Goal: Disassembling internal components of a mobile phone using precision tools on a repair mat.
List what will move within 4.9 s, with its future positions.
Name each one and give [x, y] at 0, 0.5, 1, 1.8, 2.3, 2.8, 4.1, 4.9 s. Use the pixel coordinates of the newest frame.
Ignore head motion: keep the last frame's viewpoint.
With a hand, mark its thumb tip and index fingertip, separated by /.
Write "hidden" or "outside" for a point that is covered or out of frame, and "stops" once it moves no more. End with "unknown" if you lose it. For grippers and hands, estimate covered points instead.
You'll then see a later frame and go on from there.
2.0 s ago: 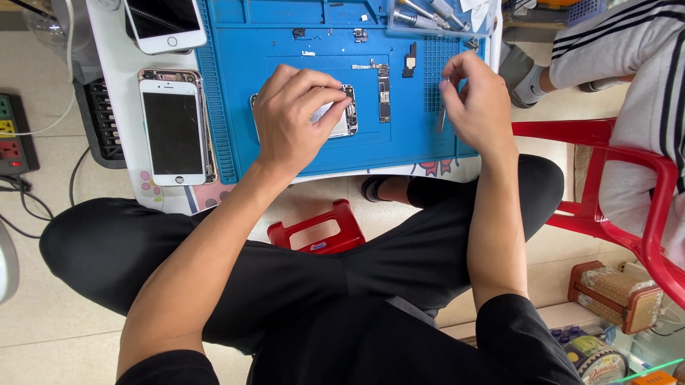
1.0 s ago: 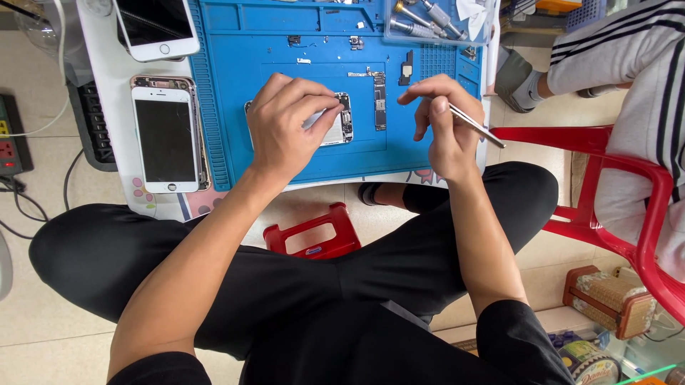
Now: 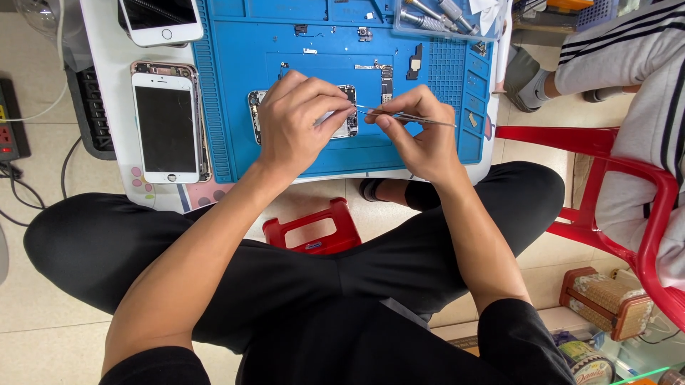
curved metal tweezers: [409, 117] [407, 113] [407, 107] [430, 109] [462, 130] [455, 123] [443, 121] [448, 105]
left hand: [346, 100]/[348, 107] [350, 105]/[351, 111] [350, 104]/[351, 112] [346, 112]/[345, 100] [357, 146]/[344, 103] [349, 139]/[342, 103] [350, 126]/[352, 105] [352, 132]/[350, 91]
right hand: [373, 116]/[379, 110] [374, 110]/[377, 110] [377, 105]/[376, 108] [398, 97]/[403, 104] [438, 112]/[436, 116] [433, 104]/[432, 110] [451, 118]/[443, 95] [467, 3]/[473, 11]

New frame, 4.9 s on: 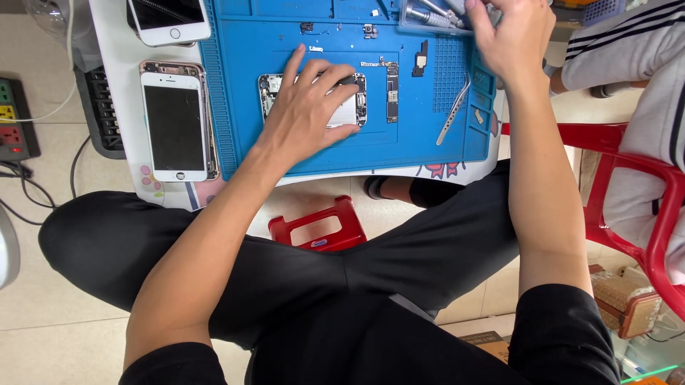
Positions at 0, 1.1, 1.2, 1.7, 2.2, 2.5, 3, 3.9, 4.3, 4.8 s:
silver precision screwdriver: hidden [424, 83] [411, 85] [402, 83] [395, 81] [391, 84] [387, 83] [381, 85] [378, 89] [383, 81]
right hand: outside/[481, 6] [413, 78]/[421, 78] [399, 82]/[409, 83] [386, 85]/[390, 80] [379, 86]/[383, 81] [375, 86]/[381, 83] [376, 87]/[392, 64] [390, 78]/[383, 67] [368, 87]/[375, 74] [373, 78]/[386, 56]

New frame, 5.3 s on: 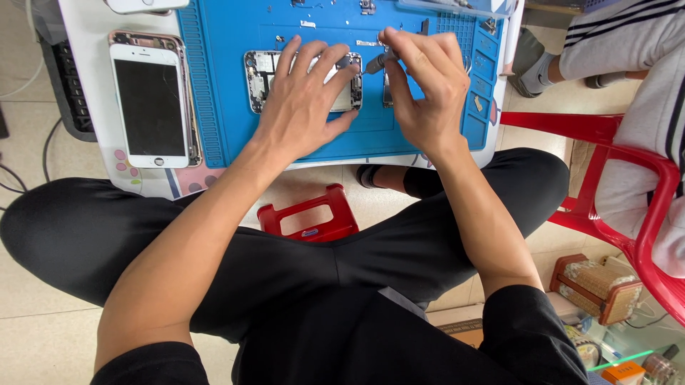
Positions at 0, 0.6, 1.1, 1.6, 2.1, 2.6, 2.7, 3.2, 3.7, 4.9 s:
silver precision screwdriver: [378, 62] [377, 68] [382, 54] [387, 53] [392, 50] [406, 46] [406, 47] [395, 52] [446, 37] outside
left hand: [356, 108]/[354, 68] [357, 107]/[355, 68] [357, 106]/[352, 69] [356, 108]/[355, 66] [357, 108]/[356, 68] [352, 92]/[351, 74] [356, 92]/[351, 76] [357, 90]/[351, 86] [358, 86]/[352, 83] [355, 71]/[354, 69]
right hand: [391, 53]/[387, 33] [384, 57]/[385, 40] [370, 71]/[391, 25] [378, 67]/[399, 21] [381, 64]/[410, 20] [390, 59]/[436, 8] [391, 59]/[437, 8] [381, 63]/[423, 14] [422, 34]/[464, 30] outside

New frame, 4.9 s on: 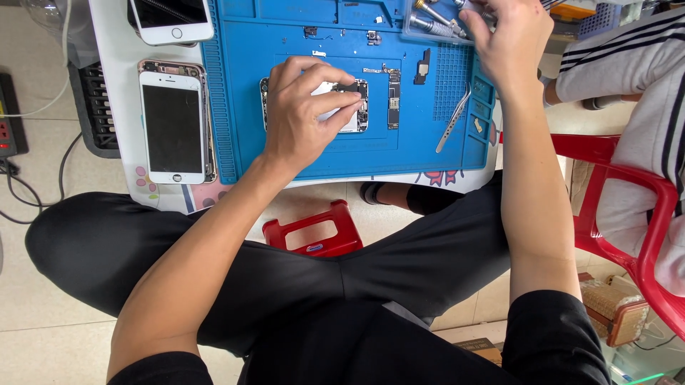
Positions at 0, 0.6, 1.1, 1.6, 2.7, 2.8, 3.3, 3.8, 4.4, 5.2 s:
curved metal tweezers: [454, 120] [454, 120] [455, 130] [452, 124] [425, 111] [432, 113] [424, 119] [422, 117] [421, 119] [367, 173]
left hand: [362, 98]/[360, 96] [369, 104]/[367, 101] [370, 106]/[369, 104] [369, 106]/[368, 105] [368, 109]/[366, 106] [369, 109]/[366, 107] [367, 112]/[367, 111] [369, 119]/[370, 115] [366, 118]/[368, 108] [357, 131]/[359, 94]
right hand: [465, 9]/[478, 4] [470, 111]/[456, 100] [467, 118]/[462, 113] [469, 116]/[465, 110] [397, 108]/[393, 108] [399, 111]/[397, 109] [391, 116]/[389, 113] [388, 116]/[385, 117] [388, 117]/[384, 118] [348, 168]/[348, 166]

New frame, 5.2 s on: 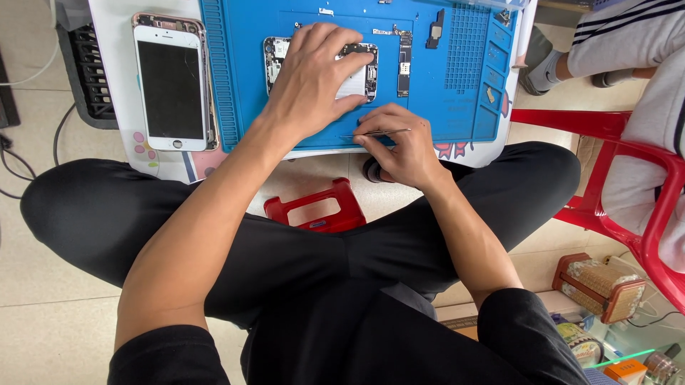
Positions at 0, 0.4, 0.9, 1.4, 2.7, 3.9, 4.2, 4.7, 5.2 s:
curved metal tweezers: [380, 133] [377, 133] [457, 89] [474, 86] [470, 53] stops
silver precision screwdriver: hidden hidden hidden hidden hidden [415, 68] [414, 67] [406, 69] [400, 73]
left hand: [365, 98]/[369, 56] [365, 97]/[368, 57] [365, 102]/[368, 60] [364, 97]/[368, 63] [363, 98]/[367, 71] [365, 97]/[367, 79] [365, 96]/[368, 80] stops
right hand: [355, 135]/[356, 134] [352, 137]/[354, 135] [421, 81]/[417, 78] [475, 85]/[459, 69] unknown

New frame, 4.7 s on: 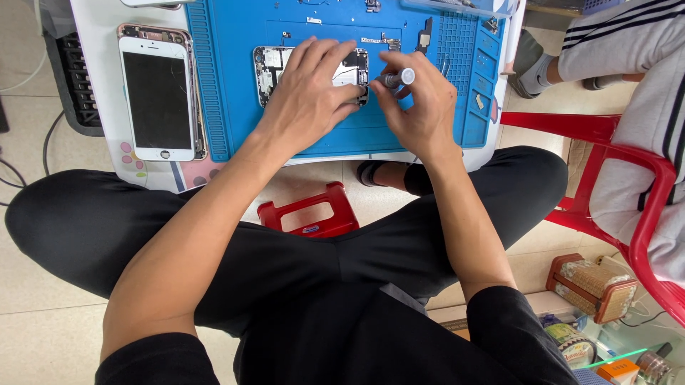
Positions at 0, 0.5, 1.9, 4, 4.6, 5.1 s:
curved metal tweezers: [445, 67] [445, 67] [445, 67] [445, 67] [445, 67] [451, 102]
silver precision screwdriver: [395, 79] [389, 83] [384, 80] outside hidden hidden
right hand: [375, 79]/[383, 60] [386, 84]/[382, 77] [397, 74]/[389, 65] outside unknown

